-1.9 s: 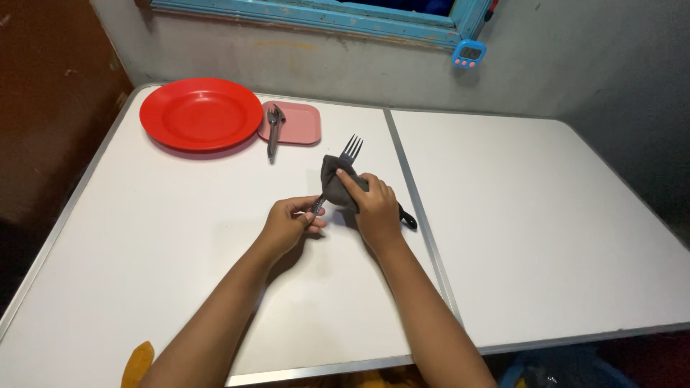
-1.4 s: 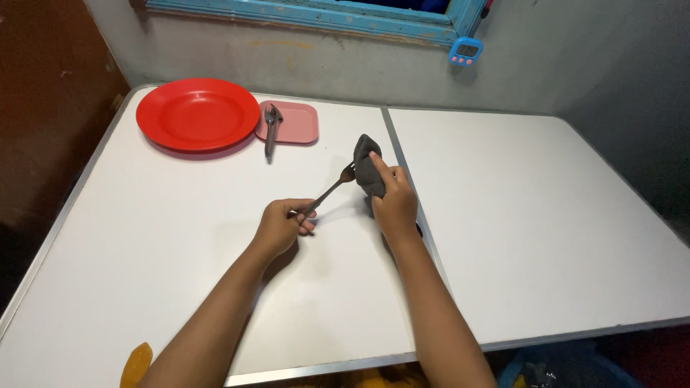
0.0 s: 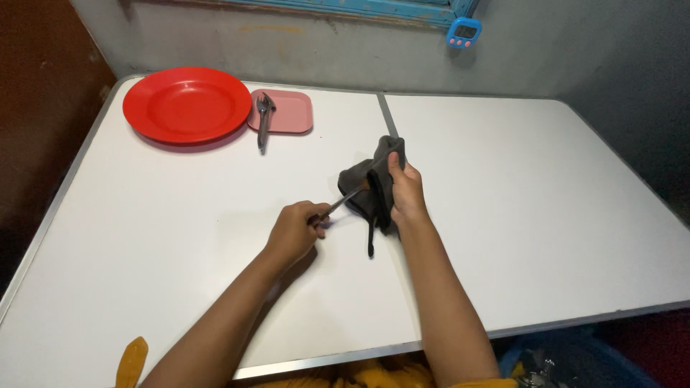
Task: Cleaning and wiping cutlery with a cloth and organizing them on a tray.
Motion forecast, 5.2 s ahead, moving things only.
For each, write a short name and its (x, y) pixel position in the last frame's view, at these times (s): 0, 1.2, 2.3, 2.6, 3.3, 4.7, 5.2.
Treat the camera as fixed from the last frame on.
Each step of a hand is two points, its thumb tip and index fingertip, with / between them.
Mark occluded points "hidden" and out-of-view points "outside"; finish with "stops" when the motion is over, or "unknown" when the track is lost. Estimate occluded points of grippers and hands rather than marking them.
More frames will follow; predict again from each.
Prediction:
metal fork: (345, 199) (353, 199) (338, 173) (344, 162) (300, 178) (306, 182) (308, 184)
dark grey cloth: (374, 183) (387, 175) (346, 172) (327, 181) (317, 202) (325, 198) (325, 198)
left hand: (315, 224)/(330, 211) (322, 220)/(335, 217) (315, 205)/(321, 192) (322, 208)/(316, 206) (300, 179)/(303, 179) (289, 174)/(293, 174) (292, 175)/(295, 176)
right hand: (397, 151)/(381, 157) (401, 151)/(394, 157) (372, 169)/(348, 160) (344, 175)/(336, 170) (312, 201)/(309, 191) (325, 196)/(324, 186) (326, 198)/(324, 187)

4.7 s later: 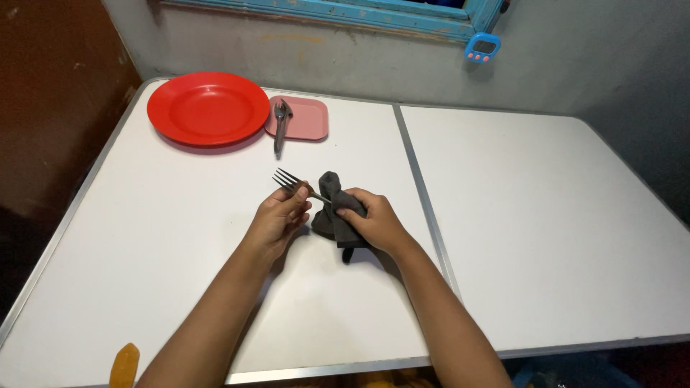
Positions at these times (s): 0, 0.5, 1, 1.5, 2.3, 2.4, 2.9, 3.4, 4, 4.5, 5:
metal fork: (320, 197) (322, 199) (322, 199) (312, 183) (316, 166) (316, 164) (344, 187) (325, 178) (336, 180) (318, 175) (329, 244)
dark grey cloth: (337, 213) (338, 214) (341, 215) (349, 198) (396, 179) (396, 181) (319, 218) (361, 198) (331, 211) (371, 200) (346, 238)
left hand: (304, 188)/(308, 189) (306, 189)/(310, 191) (304, 187)/(309, 188) (275, 171)/(291, 173) (278, 179)/(274, 165) (282, 180)/(276, 167) (304, 199)/(302, 189) (284, 188)/(281, 178) (290, 193)/(290, 183) (273, 183)/(273, 174) (302, 198)/(303, 194)
right hand: (338, 212)/(337, 202) (339, 214)/(337, 203) (341, 215)/(339, 202) (356, 203)/(352, 188) (399, 172)/(406, 164) (400, 169)/(409, 165) (324, 228)/(306, 194) (367, 196)/(359, 166) (333, 218)/(319, 185) (377, 187)/(378, 159) (342, 206)/(335, 198)

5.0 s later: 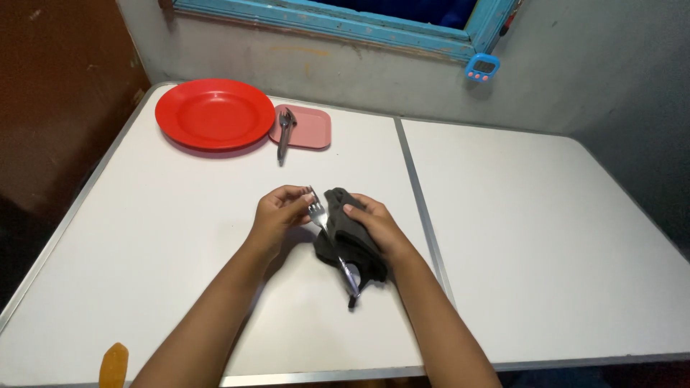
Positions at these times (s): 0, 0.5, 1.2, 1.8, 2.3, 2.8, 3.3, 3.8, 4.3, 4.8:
metal fork: (332, 242) (330, 253) (356, 200) (352, 219) (364, 219) (357, 217) (349, 217) (357, 218) (357, 210) (322, 182)
dark grey cloth: (349, 237) (349, 240) (350, 212) (366, 200) (401, 188) (382, 192) (364, 192) (377, 192) (409, 186) (364, 226)
left hand: (308, 196)/(309, 193) (323, 202)/(326, 199) (340, 229)/(342, 247) (345, 229)/(339, 252) (350, 237)/(343, 257) (346, 231)/(343, 255) (343, 226)/(341, 250) (348, 229)/(343, 254) (343, 225)/(343, 249) (311, 206)/(332, 215)
right hand: (346, 206)/(340, 198) (338, 212)/(336, 202) (379, 188)/(362, 188) (376, 188)/(375, 179) (411, 176)/(412, 167) (396, 181)/(394, 172) (385, 188)/(373, 181) (385, 184)/(386, 172) (413, 174)/(421, 165) (355, 236)/(352, 211)

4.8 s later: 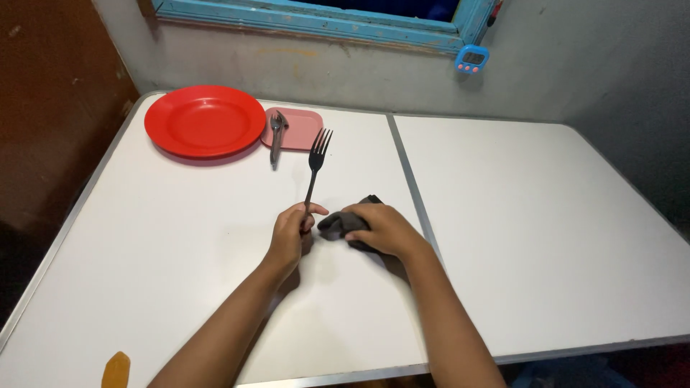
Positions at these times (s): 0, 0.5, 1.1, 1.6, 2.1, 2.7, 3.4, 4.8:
metal fork: (312, 183) (308, 174) (307, 165) (327, 159) stops
dark grey cloth: (350, 223) (370, 242) stops
left hand: (302, 207)/(323, 215) (309, 210)/(318, 199) (302, 186)/(304, 184) (306, 197)/(304, 189) (362, 187)/(368, 184) outside outside (423, 352)/(419, 356)
right hand: (348, 234)/(343, 210) (317, 200)/(315, 195) (309, 183)/(308, 180) (319, 176)/(319, 175) (369, 190)/(368, 189) outside/(598, 386) outside (523, 317)/(523, 303)

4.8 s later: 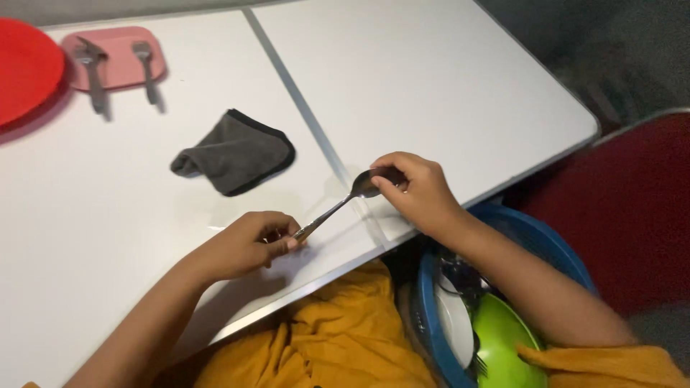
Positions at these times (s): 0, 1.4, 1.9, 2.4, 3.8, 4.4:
dark grey cloth: (237, 153) (217, 170) (249, 138) (239, 155) (256, 132) (256, 131)
metal spoon: (337, 207) (192, 136) (222, 153) (220, 153) (224, 157) (226, 156)
left hand: (296, 244)/(297, 248) (192, 197)/(201, 172) (217, 196)/(219, 188) (216, 195)/(218, 186) (216, 199)/(224, 192) (217, 199)/(224, 192)
right hand: (376, 179)/(376, 166) (213, 186)/(195, 166) (236, 143)/(235, 128) (228, 168)/(225, 148) (247, 137)/(250, 121) (246, 137)/(251, 123)

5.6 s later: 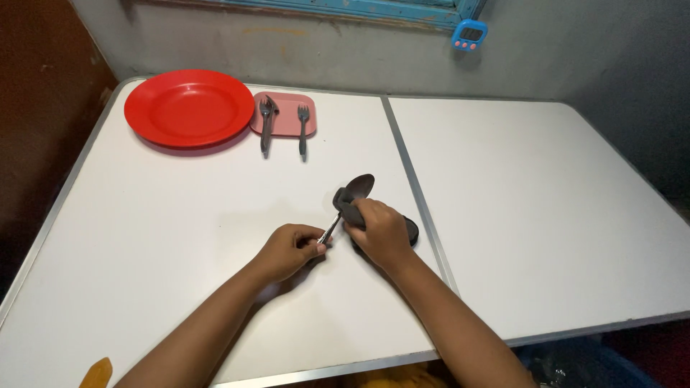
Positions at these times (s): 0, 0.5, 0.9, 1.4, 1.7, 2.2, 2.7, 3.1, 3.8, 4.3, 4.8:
dark grey cloth: (357, 216) (341, 228) (339, 226) (336, 232) (347, 215) (342, 225) (368, 199) (353, 215) (356, 213) (348, 226) (369, 201)
metal spoon: (341, 214) (334, 203) (331, 201) (321, 200) (329, 207) (326, 202) (332, 209) (328, 210) (331, 212) stops
left hand: (325, 248)/(329, 242) (322, 240)/(324, 234) (323, 243)/(324, 236) (322, 247)/(322, 235) (326, 244)/(319, 237) (325, 245)/(316, 240) (325, 250)/(320, 245) (323, 250)/(320, 246) (324, 255)/(322, 251) stops
right hand: (346, 223)/(354, 208) (332, 239)/(335, 222) (333, 237)/(335, 221) (331, 243)/(323, 222) (343, 222)/(339, 201) (335, 230)/(321, 211) (367, 202)/(356, 177) (347, 216)/(334, 194) (355, 215)/(340, 193) (345, 228)/(331, 208) (366, 200)/(365, 180)

